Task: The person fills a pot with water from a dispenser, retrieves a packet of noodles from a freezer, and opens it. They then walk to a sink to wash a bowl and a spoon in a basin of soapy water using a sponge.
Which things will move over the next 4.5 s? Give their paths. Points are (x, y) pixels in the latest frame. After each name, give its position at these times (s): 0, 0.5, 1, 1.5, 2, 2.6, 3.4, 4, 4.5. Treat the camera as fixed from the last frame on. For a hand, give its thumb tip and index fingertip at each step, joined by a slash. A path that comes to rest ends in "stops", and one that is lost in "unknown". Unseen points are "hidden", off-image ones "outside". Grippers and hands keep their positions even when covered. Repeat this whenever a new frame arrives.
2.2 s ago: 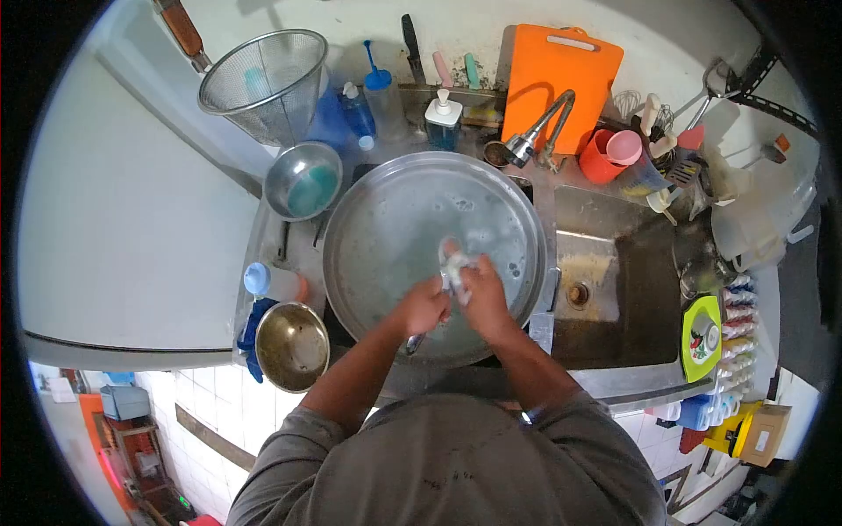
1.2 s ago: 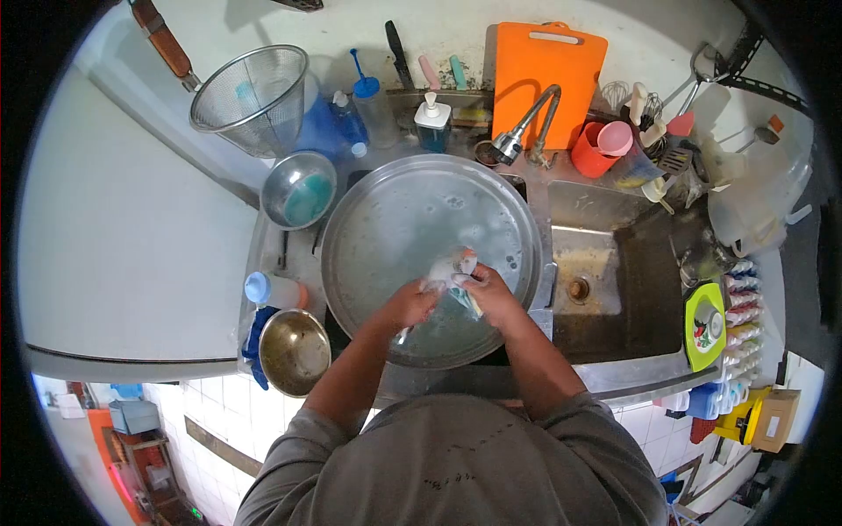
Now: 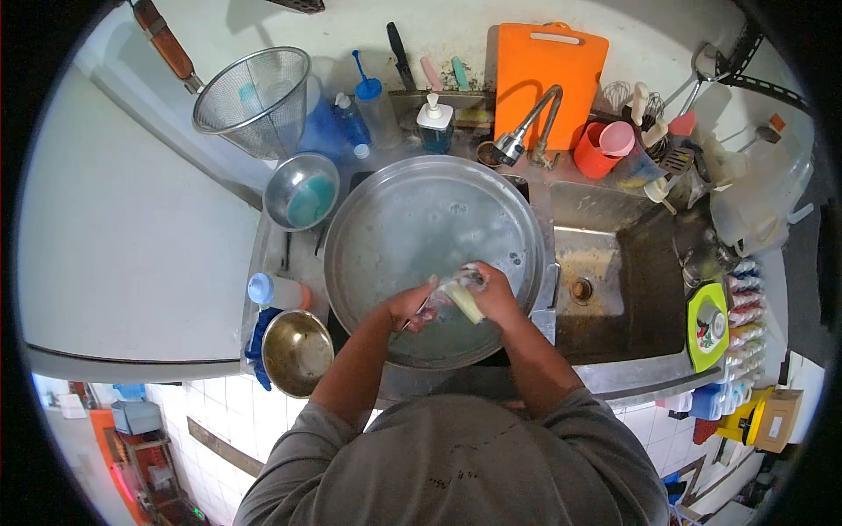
steel ladle: (432, 299) (439, 295) (438, 294) (435, 294) (437, 300) (429, 309) (428, 281) (442, 268) (458, 245)
yellow sponge: (464, 301) (469, 313) (469, 305) (457, 263) (463, 268) (435, 276) (494, 314) stops
left hand: (437, 291)/(443, 305) (438, 287)/(441, 279) (432, 293)/(433, 280) (435, 296)/(436, 287) (439, 299)/(445, 302) (437, 297)/(445, 298) (430, 283)/(432, 283) (443, 272)/(441, 270) (469, 251)/(469, 228)
right hand: (465, 283)/(467, 267) (466, 283)/(470, 279) (473, 278)/(481, 268) (460, 275)/(460, 256) (464, 268)/(465, 261) (439, 274)/(446, 266) (496, 301)/(500, 293) (497, 303)/(500, 296) (503, 305)/(503, 301)

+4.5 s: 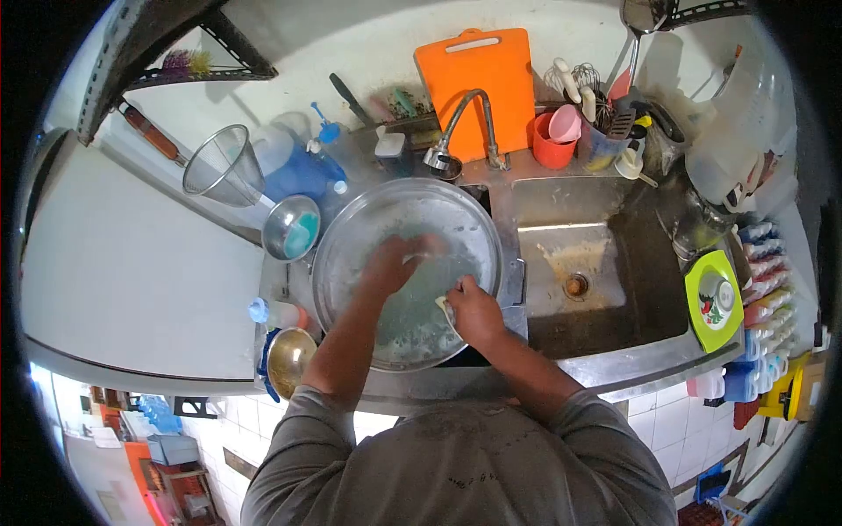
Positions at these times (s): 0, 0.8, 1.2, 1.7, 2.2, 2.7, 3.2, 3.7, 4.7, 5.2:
steel ladle: (412, 255) (420, 280) (355, 213) (518, 326) (573, 369) (567, 374) stops
yellow sponge: (447, 312) (447, 316) (484, 292) (648, 343) (658, 400) (590, 333) (460, 316) (467, 347) (518, 421) (509, 418)
stained brassy steel bowl: (291, 363) (291, 363) (291, 363) (291, 363) (291, 363) (291, 363) (292, 366) (356, 296) (426, 266) (428, 272)
left hand: (420, 259)/(419, 239) (416, 286)/(409, 282) (342, 226)/(342, 198) (503, 339)/(523, 317) (562, 387)/(583, 362) (461, 381)/(456, 341) (276, 384)/(279, 386) (325, 301)/(324, 297) (400, 288)/(401, 286) (390, 276)/(389, 266)
right hand: (454, 304)/(454, 300) (452, 308)/(449, 299) (491, 279)/(494, 273) (661, 338)/(662, 334) (675, 391)/(674, 392) (606, 318)/(596, 311) (456, 311)/(464, 292) (463, 345)/(480, 325) (517, 418)/(537, 403) (507, 415)/(528, 399)

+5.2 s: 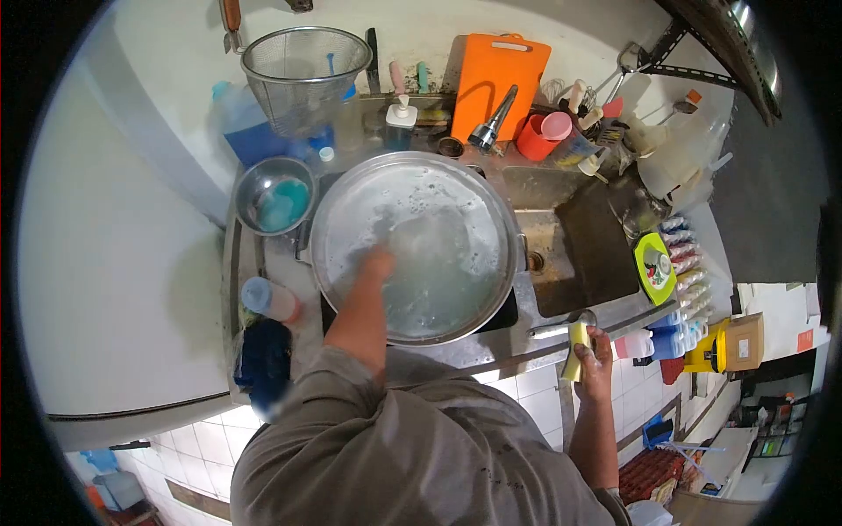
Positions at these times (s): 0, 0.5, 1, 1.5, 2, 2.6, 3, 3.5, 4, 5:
yellow sponge: (576, 351) (558, 345) (564, 349) (572, 318) (598, 267) (576, 233) (576, 235) (576, 236) (574, 239) (581, 229)
stained brassy steel bowl: (426, 246) (448, 288) (434, 225) (399, 201) (478, 218) (582, 232) (572, 224) (558, 224) (566, 222) (567, 222)
left hand: (392, 250)/(384, 242) (428, 264)/(425, 265) (413, 246)/(410, 242) (382, 224)/(364, 200) (468, 240)/(467, 244) (582, 251)/(575, 250) (573, 245)/(562, 234) (555, 228)/(537, 216) (568, 235)/(546, 231) (564, 222)/(544, 219)
right hand: (575, 348)/(587, 331) (560, 341)/(569, 323) (563, 346)/(573, 327) (571, 316)/(575, 299) (601, 263)/(606, 251) (577, 248)/(577, 230) (591, 261)/(586, 258) (572, 260)/(562, 248) (573, 266)/(566, 245) (580, 254)/(574, 244)

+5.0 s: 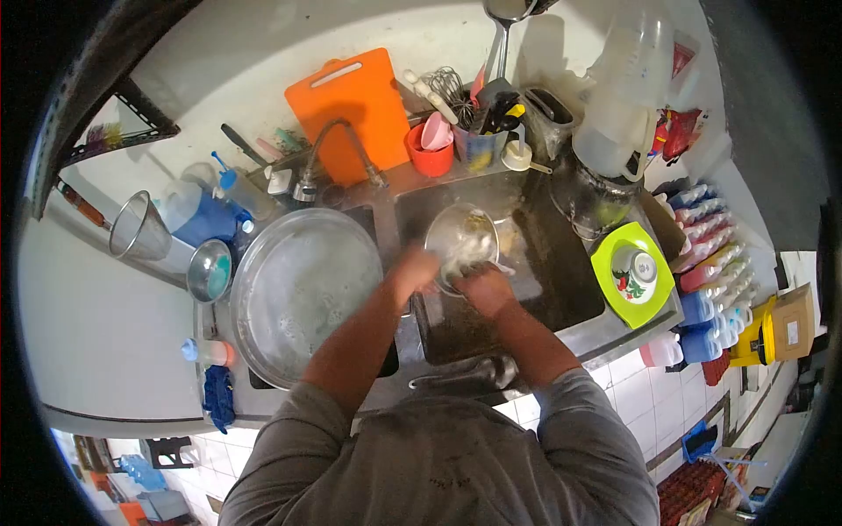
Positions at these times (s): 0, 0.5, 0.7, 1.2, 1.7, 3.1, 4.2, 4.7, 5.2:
yellow sponge: (466, 255) (459, 253) (461, 257) (466, 266) hidden hidden (454, 274) (442, 264) (447, 264)
stained brassy steel bowl: (462, 246) (451, 249) (450, 245) (451, 257) (448, 241) (441, 235) (451, 259) (444, 252) (447, 246)
left hand: (438, 253)/(424, 251) (438, 276)/(426, 265) (430, 269)/(416, 261) (424, 271)/(419, 268) (428, 265)/(420, 260) (424, 260)/(419, 256) (428, 279)/(416, 269) (426, 273)/(415, 265) (422, 274)/(406, 265)
right hand: (468, 288)/(457, 277) (457, 291)/(447, 267) (437, 308)/(426, 275) (453, 301)/(441, 280) (443, 292)/(429, 270) (432, 288)/(423, 277) (448, 304)/(439, 274) (447, 291)/(433, 272) (444, 309)/(434, 267)

